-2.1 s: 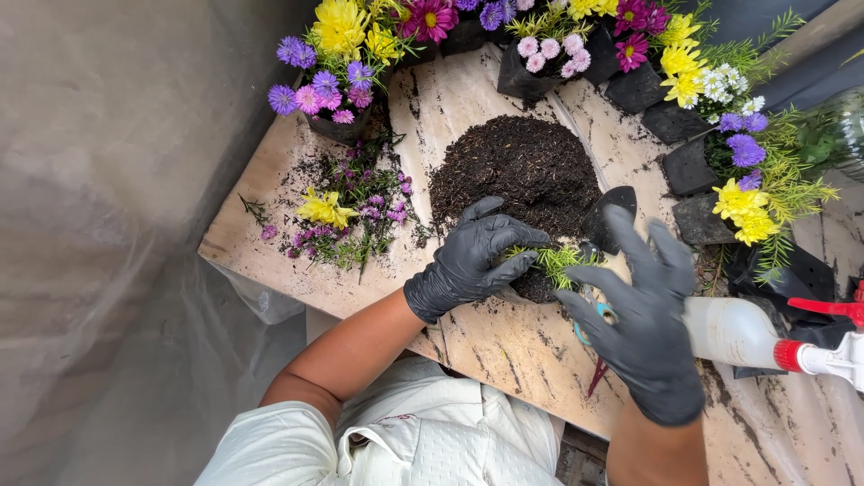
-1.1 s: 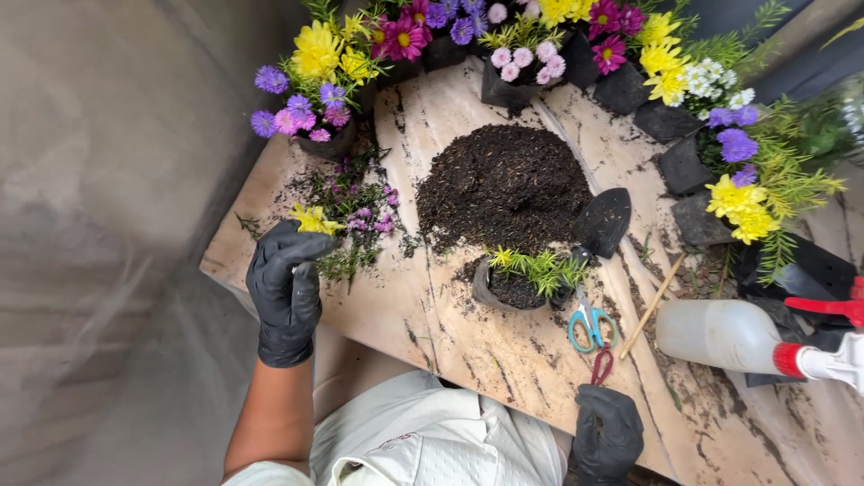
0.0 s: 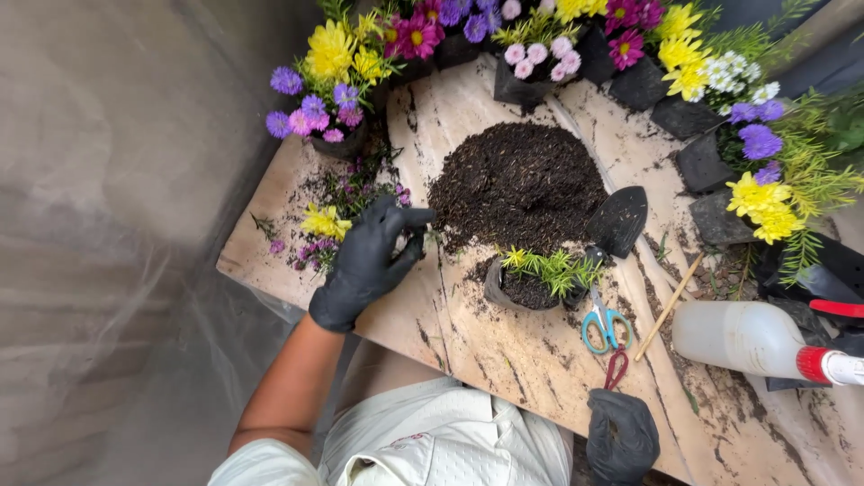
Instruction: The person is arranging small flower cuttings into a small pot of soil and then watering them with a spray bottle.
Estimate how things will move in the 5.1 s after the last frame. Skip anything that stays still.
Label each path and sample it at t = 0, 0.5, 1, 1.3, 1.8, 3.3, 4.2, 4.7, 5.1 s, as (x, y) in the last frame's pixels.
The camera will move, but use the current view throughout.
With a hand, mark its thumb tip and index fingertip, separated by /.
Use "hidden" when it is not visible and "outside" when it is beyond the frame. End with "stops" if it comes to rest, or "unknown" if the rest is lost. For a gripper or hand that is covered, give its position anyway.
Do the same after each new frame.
yellow chrysanthemum cutting: (324, 223) (324, 223) (324, 223) (324, 223) (324, 223) (339, 193) (391, 215) stops
pink-purple sprig with two close blooms: (402, 198) (515, 355) (526, 372) (546, 362) (549, 360) (421, 206) stops
left hand: (418, 240)/(426, 213) (520, 361)/(530, 344) (511, 353)/(529, 340) (515, 357)/(536, 343) (524, 356)/(529, 343) (327, 200)/(331, 182) (306, 279)/(287, 218) (320, 214)/(331, 194) (337, 265)/(356, 224)
right hand: (595, 405)/(596, 396) (534, 365)/(542, 359) (526, 358)/(533, 340) (526, 349)/(533, 336) (531, 357)/(546, 343) (577, 354)/(570, 352) (574, 351)/(567, 349) stops

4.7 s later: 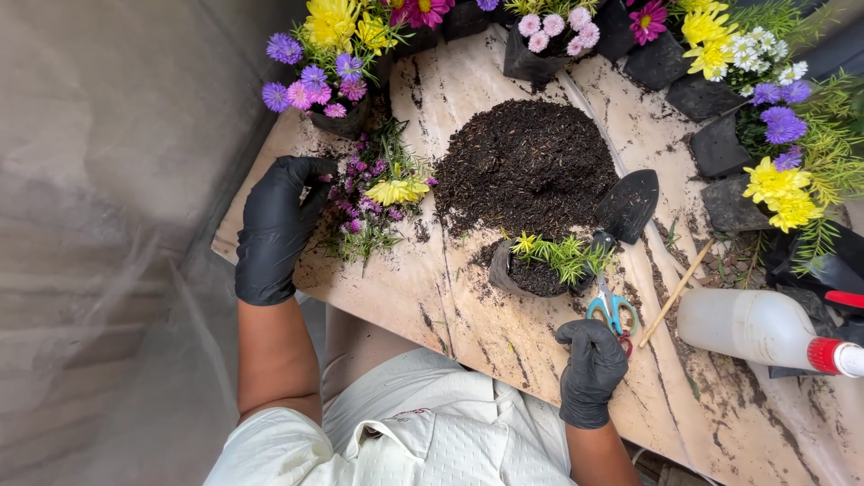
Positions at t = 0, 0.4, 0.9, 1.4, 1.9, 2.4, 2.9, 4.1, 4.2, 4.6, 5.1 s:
yellow chrysanthemum cutting: (397, 192) (397, 192) (397, 192) (399, 188) (400, 141) (409, 168) stops
pink-purple sprig with two spread blooms: hidden hidden hidden hidden hidden hidden hidden (547, 330) (546, 330) (549, 342) (589, 339)
left hand: (321, 188)/(332, 167) (339, 243)/(358, 200) (345, 178)/(353, 150) (396, 203)/(395, 160) (384, 151)/(379, 117) (380, 218)/(370, 222) (384, 210)/(352, 213) (511, 340)/(522, 316) (511, 336)/(517, 318) (508, 336)/(516, 322) (348, 190)/(351, 171)
right hand: (581, 331)/(571, 330) (578, 330)/(568, 330) (579, 329)/(569, 329) (579, 328)/(569, 329) (580, 329)/(569, 330) (580, 329)/(572, 328) (579, 327)/(568, 327) (542, 327)/(545, 322) (537, 334)/(546, 317) (535, 335)/(541, 326) (574, 334)/(582, 325)

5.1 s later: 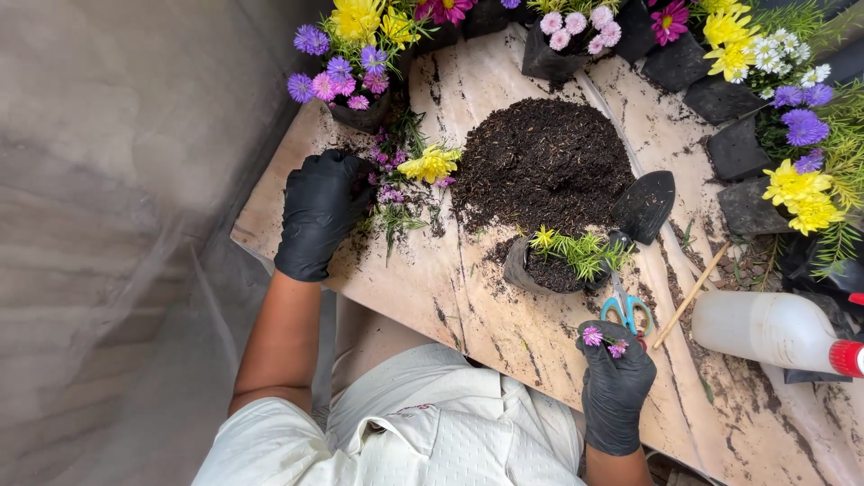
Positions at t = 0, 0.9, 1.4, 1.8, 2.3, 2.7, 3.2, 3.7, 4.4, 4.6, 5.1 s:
pink-purple sprig with two spread blooms: (603, 342) (548, 339) (551, 324) (547, 331) (584, 311) (576, 283) (572, 285) (562, 288) (559, 291) (573, 292) (573, 292)
pink-purple sprig with clustered blooms: hidden (493, 295) (515, 278) (511, 294) (537, 270) (543, 262) (544, 262) (541, 266) stops
left hand: (368, 187)/(370, 168) (509, 306)/(517, 292) (490, 305)/(523, 231) (522, 309)/(529, 262) (540, 263)/(542, 229) (538, 257)/(548, 225) (542, 258)/(551, 228) (537, 263)/(546, 234) (537, 268)/(546, 237) (522, 265)/(524, 238) (483, 286)/(484, 286)
right hand: (588, 336)/(596, 327) (530, 329)/(536, 318) (542, 312)/(540, 297) (535, 327)/(529, 313) (565, 295)/(577, 295) (564, 269)/(582, 272) (563, 270)/(579, 270) (560, 270)/(573, 268) (547, 284)/(573, 265) (562, 297)/(576, 278) (604, 335)/(609, 332)

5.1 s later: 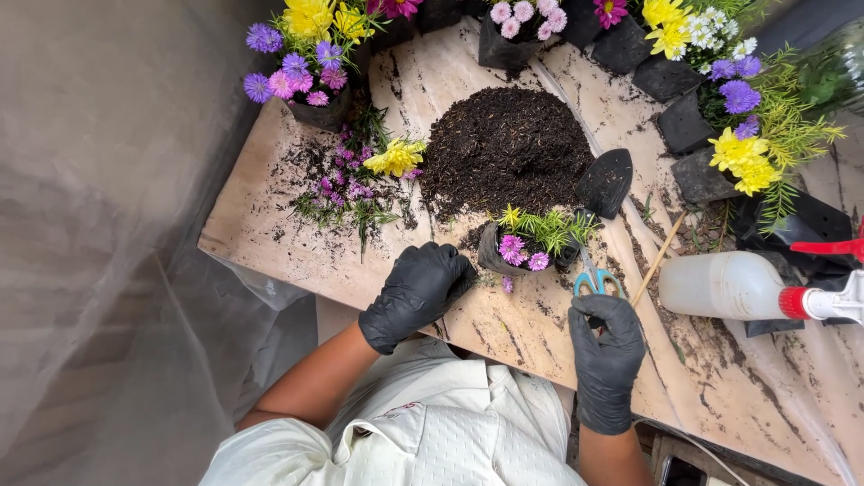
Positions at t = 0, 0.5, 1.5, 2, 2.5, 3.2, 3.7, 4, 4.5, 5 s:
single-bloom pink-purple cutting: (508, 283) (546, 317) (586, 278) (554, 262) (538, 256) (534, 253) stops
left hand: (458, 272)/(459, 273) (500, 309)/(503, 301) (529, 242)/(539, 243) (540, 241)/(544, 222) (527, 249)/(537, 220) (495, 236)/(506, 212) (498, 230)/(509, 210) (494, 234)/(505, 213) (357, 220)/(365, 202) (338, 189)/(374, 171)
right hand: (576, 308)/(581, 304) (527, 319)/(538, 303) (575, 274)/(579, 262) (541, 260)/(555, 253) (538, 254)/(546, 245) (537, 247)/(545, 236) (539, 247)/(547, 241) (531, 256)/(540, 238) (588, 321)/(590, 309) (592, 321)/(593, 310)

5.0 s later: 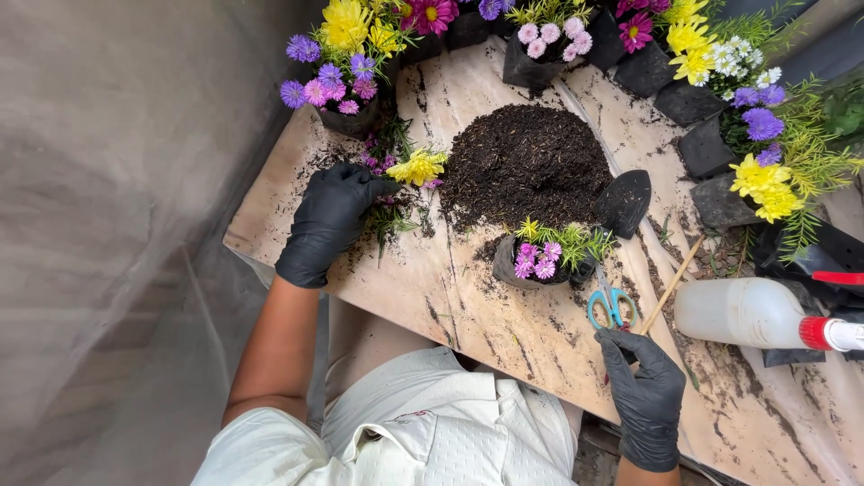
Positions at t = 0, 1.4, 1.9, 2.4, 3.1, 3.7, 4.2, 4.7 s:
pink-purple sprig with two close blooms: (432, 184) (458, 196) (559, 334) (635, 321) (593, 275) (589, 272) (582, 273) (579, 270)
left hand: (361, 196)/(397, 181) (426, 226)/(428, 201) (468, 289)/(476, 288) (322, 206)/(330, 200) (378, 214)/(387, 197) (498, 291)/(496, 283) (510, 297)/(512, 287) (530, 322)/(538, 290)
right hand: (606, 342)/(607, 331) (536, 348)/(535, 339) (528, 332)/(540, 315) (610, 317)/(627, 306) (574, 270)/(589, 270) (571, 267)/(585, 269) (568, 270)/(580, 267) (564, 265)/(576, 258)

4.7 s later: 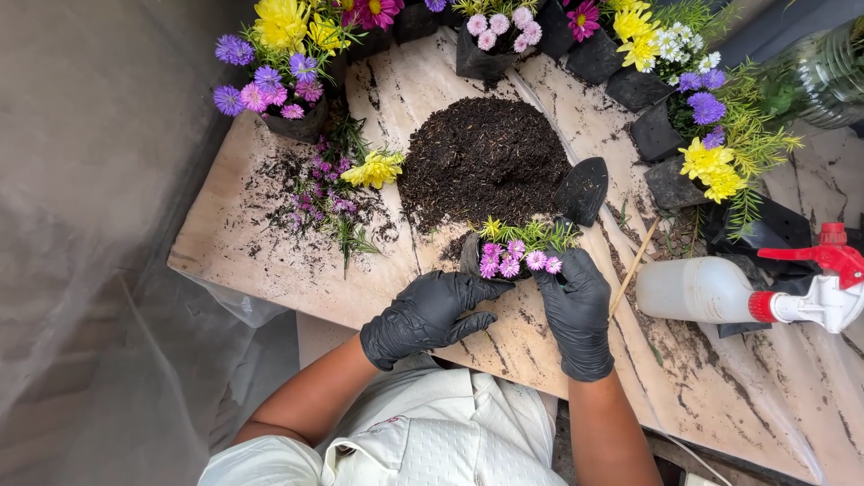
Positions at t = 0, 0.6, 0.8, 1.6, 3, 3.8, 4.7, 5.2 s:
translucent spray bottle with red and white trigger: (713, 290) (713, 290) (713, 290) (713, 290) (738, 263) (627, 198) (736, 230) (804, 366)
pink-purple sprig with two close blooms: (543, 262) (532, 268) (538, 283) stops
left hand: (498, 318)/(504, 285) (493, 317)/(503, 288) (486, 314)/(494, 295) (465, 309)/(462, 302) (424, 303)/(420, 305) stops
right hand: (528, 257)/(539, 249) (525, 269)/(536, 257) (524, 282)/(542, 260) (665, 337)/(720, 349) (805, 166)/(810, 152) (569, 144)/(580, 81) (772, 116)/(784, 92) outside/(857, 273)

